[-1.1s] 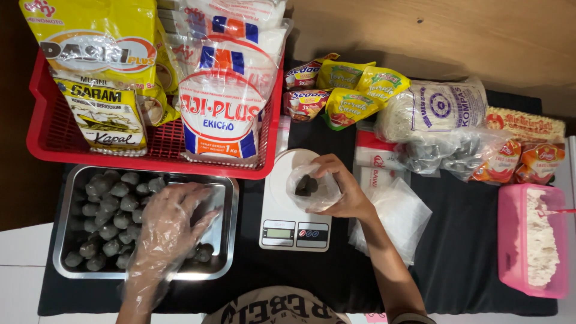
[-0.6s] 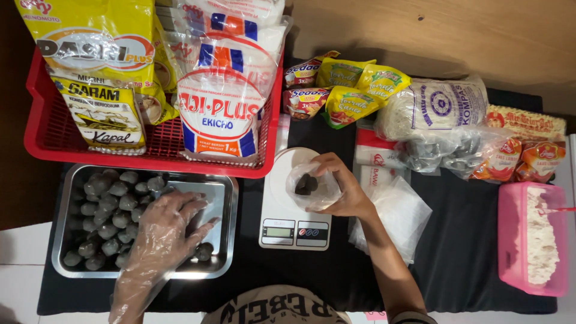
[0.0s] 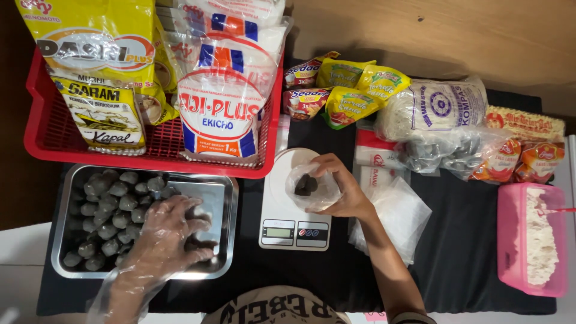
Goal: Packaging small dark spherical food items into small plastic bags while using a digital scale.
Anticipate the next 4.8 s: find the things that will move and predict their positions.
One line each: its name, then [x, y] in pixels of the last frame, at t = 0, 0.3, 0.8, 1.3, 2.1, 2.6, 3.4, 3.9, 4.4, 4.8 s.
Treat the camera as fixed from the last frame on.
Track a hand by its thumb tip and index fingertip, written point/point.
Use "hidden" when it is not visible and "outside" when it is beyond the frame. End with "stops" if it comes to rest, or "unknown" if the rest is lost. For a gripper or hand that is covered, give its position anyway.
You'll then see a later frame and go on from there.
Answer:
small dark round food ball: [205, 252] [205, 252] [204, 243] [205, 218] [205, 208] [205, 207] [217, 197] [232, 189] [256, 185] [275, 184]
left hand: [214, 256]/[207, 229] [203, 269]/[204, 250] [207, 256]/[200, 239] [207, 233]/[202, 209] [204, 220]/[207, 197] [204, 217]/[209, 194] [219, 207]/[223, 183] [238, 195]/[236, 179] [256, 189]/[263, 175] [273, 191]/[281, 176]

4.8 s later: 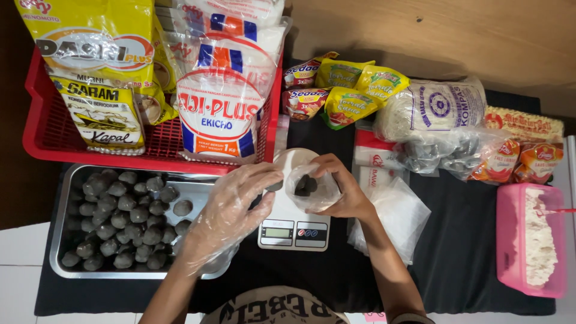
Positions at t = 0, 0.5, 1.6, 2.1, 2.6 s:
small dark round food ball: [275, 184] [301, 188] [311, 190] stops
left hand: [273, 191]/[281, 176] [299, 195]/[305, 176] [309, 196]/[317, 179] [302, 197]/[308, 183] [284, 197]/[289, 181]

